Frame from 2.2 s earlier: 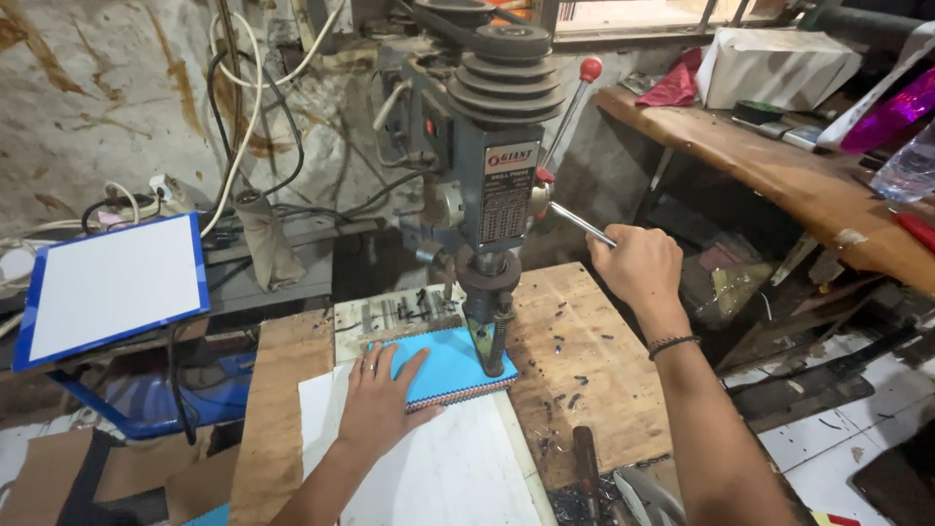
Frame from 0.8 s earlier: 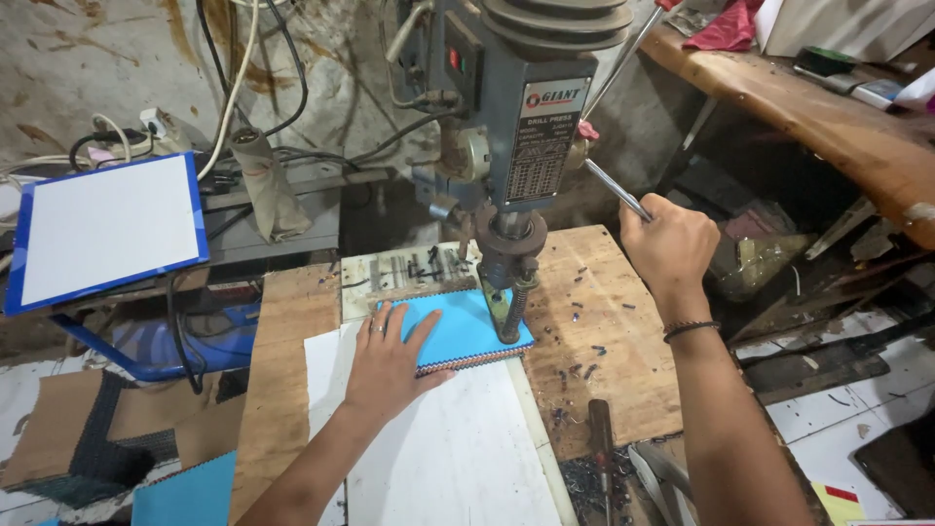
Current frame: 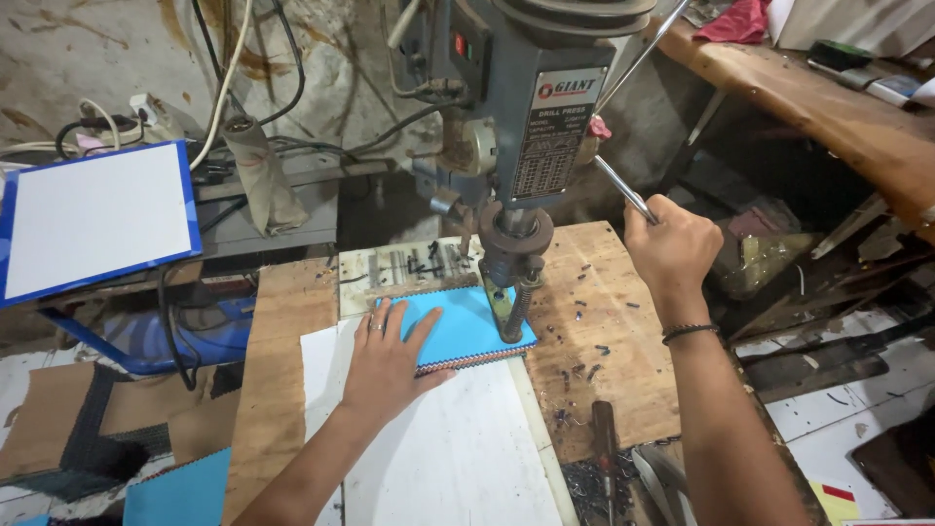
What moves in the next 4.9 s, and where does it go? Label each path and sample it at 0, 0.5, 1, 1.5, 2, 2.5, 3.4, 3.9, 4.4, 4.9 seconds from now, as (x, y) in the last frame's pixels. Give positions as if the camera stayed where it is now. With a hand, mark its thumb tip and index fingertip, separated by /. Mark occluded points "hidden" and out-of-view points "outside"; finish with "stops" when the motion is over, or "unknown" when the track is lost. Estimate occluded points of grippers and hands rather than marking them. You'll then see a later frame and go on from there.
right hand: (648, 209)/(648, 232) (645, 209)/(647, 233) (639, 210)/(639, 233) (636, 204)/(639, 234) (635, 204)/(635, 234) (634, 202)/(631, 230) (634, 201)/(627, 230) (633, 200)/(624, 230) (628, 196)/(622, 228) (625, 193)/(629, 234)

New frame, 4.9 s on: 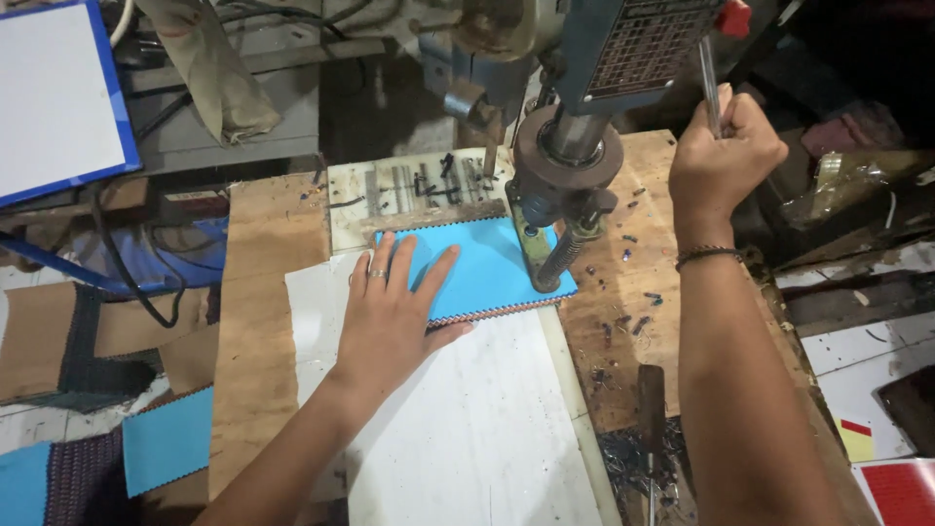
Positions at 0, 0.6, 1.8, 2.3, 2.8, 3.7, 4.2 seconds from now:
drill press feed handle with red knobs: (706, 47) (707, 60) (700, 76) (717, 45) (715, 38) (709, 20) (709, 20)
left hand: (472, 326)/(453, 248) (472, 325)/(454, 247) (473, 325)/(454, 247) (471, 327)/(452, 249) (458, 322)/(444, 247) (395, 260)/(350, 283) (414, 264)/(358, 260)
right hand: (728, 88)/(722, 151) (722, 83)/(717, 145) (702, 73)/(700, 128) (719, 93)/(730, 150) unknown

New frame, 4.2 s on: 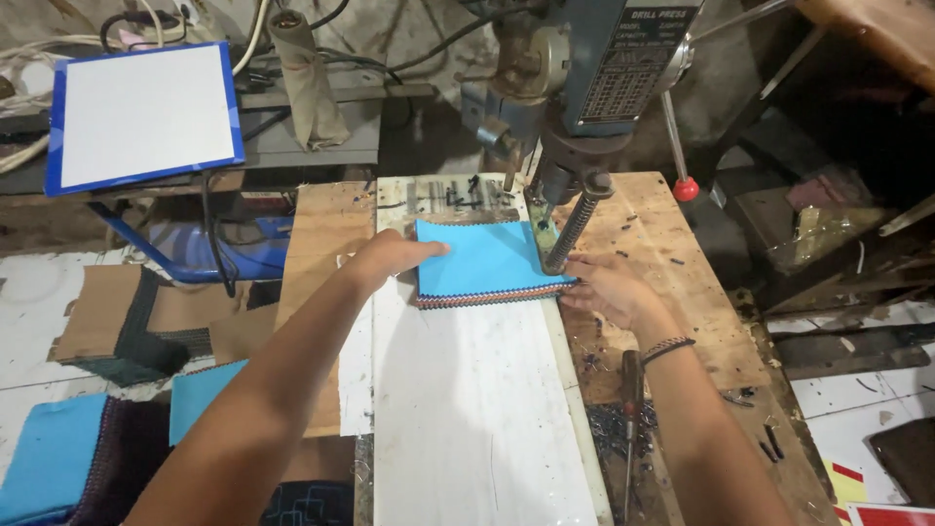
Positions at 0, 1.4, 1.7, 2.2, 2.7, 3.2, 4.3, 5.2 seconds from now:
stack of zigzag-edged fabric swatches: (488, 260) (476, 337) (452, 460) (455, 463) (457, 469) (454, 466) (451, 473) (453, 476)
screwdriver with dark brown handle: (631, 418) (631, 418) (631, 418) (626, 421) (647, 415) (576, 443) (633, 478) (633, 478)
left hand: (449, 249)/(401, 249) (435, 334)/(383, 307) (387, 492)/(329, 446) (489, 395)/(465, 388) (502, 413)/(468, 374) (489, 398)/(473, 372) (488, 407)/(468, 369) (493, 427)/(458, 376)
right hand: (558, 262)/(562, 259) (547, 339)/(554, 322) (531, 398)/(532, 374) (598, 379)/(623, 355) (669, 454)/(693, 391) (595, 481)/(610, 436) (543, 378)/(542, 352) (474, 403)/(491, 388)

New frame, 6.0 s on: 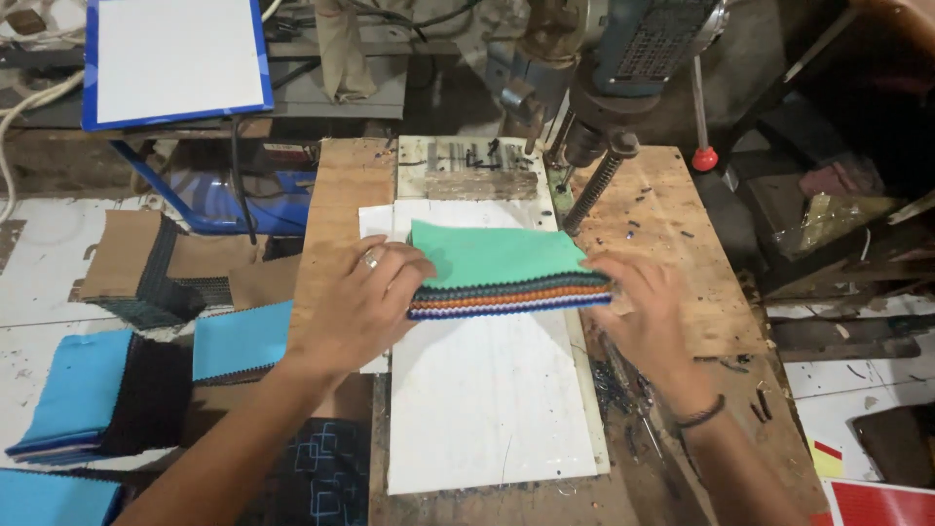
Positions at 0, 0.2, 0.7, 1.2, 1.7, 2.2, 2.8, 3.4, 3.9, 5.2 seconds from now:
stack of zigzag-edged fabric swatches: (504, 267) (492, 302) (491, 325) (489, 325) (493, 326) (493, 329) (497, 334) (496, 330) (498, 318) (495, 278)
left hand: (426, 303)/(430, 278) (426, 326)/(429, 319) (435, 396)/(434, 350) (427, 381)/(420, 348) (460, 347)/(437, 302) (449, 293)/(426, 298) (417, 368)/(403, 374) (439, 352)/(403, 364) (442, 340)/(398, 326) (438, 292)/(394, 271)
right hand: (577, 307)/(584, 266) (571, 328)/(565, 311) (543, 330)/(534, 283) (477, 348)/(475, 298) (562, 314)/(576, 299) (560, 319)/(574, 308) (552, 312)/(573, 314) (554, 312)/(573, 313) (560, 297)/(570, 301) (555, 271)/(566, 266)

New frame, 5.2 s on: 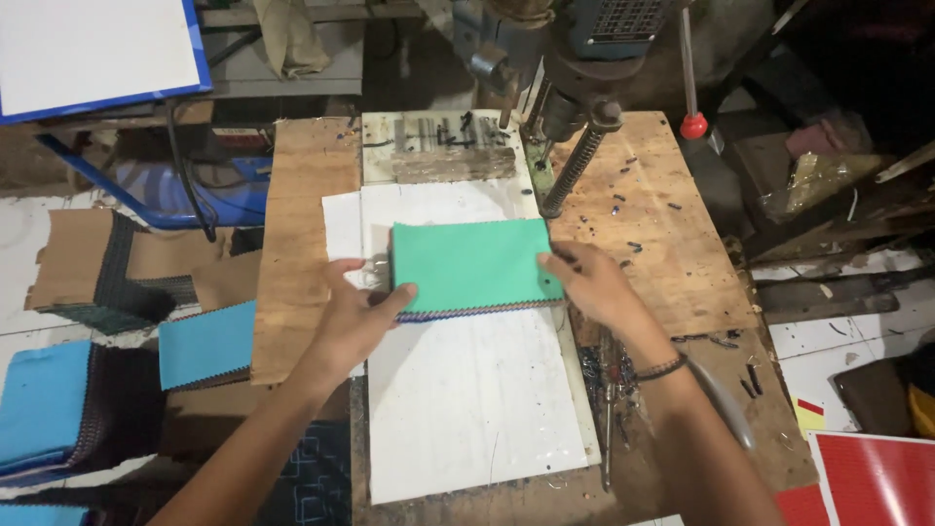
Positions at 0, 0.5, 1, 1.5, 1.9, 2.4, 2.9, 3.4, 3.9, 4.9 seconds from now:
stack of zigzag-edged fabric swatches: (473, 267) (484, 211) (480, 207) stops
drill press feed handle with red knobs: (685, 22) (685, 22) (685, 22) (685, 22) (685, 22) (685, 22) (685, 22) (685, 22) (685, 22) outside
left hand: (411, 288)/(363, 265) (427, 233)/(375, 208) (433, 217)/(372, 200) (422, 263)/(424, 226) (420, 254)/(424, 221) (415, 253)/(419, 220) (420, 250)/(420, 234) (486, 267)/(478, 208) (475, 254)/(446, 181) (464, 255)/(440, 175)
right hand: (536, 257)/(549, 249) (564, 201)/(561, 199) (554, 197)/(549, 192) (569, 207)/(568, 197) (550, 247)/(558, 217) (548, 243)/(559, 219) (548, 243)/(560, 220) (546, 241)/(559, 218) (548, 242)/(559, 220) outside

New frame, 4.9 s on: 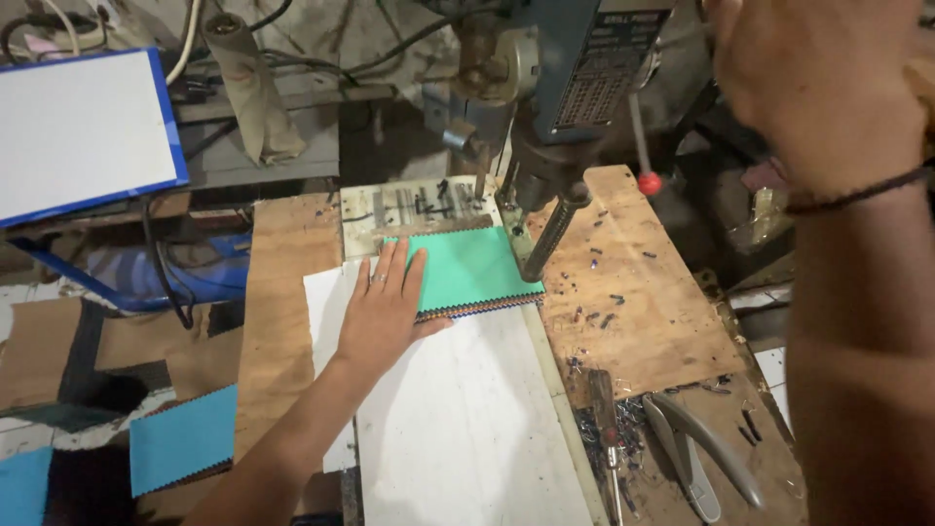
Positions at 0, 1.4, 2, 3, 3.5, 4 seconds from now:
drill press feed handle with red knobs: (646, 73) (660, 48) (669, 60) (657, 61) hidden hidden
right hand: outside/(758, 39) outside outside/(870, 32) (703, 44)/(783, 64) unknown

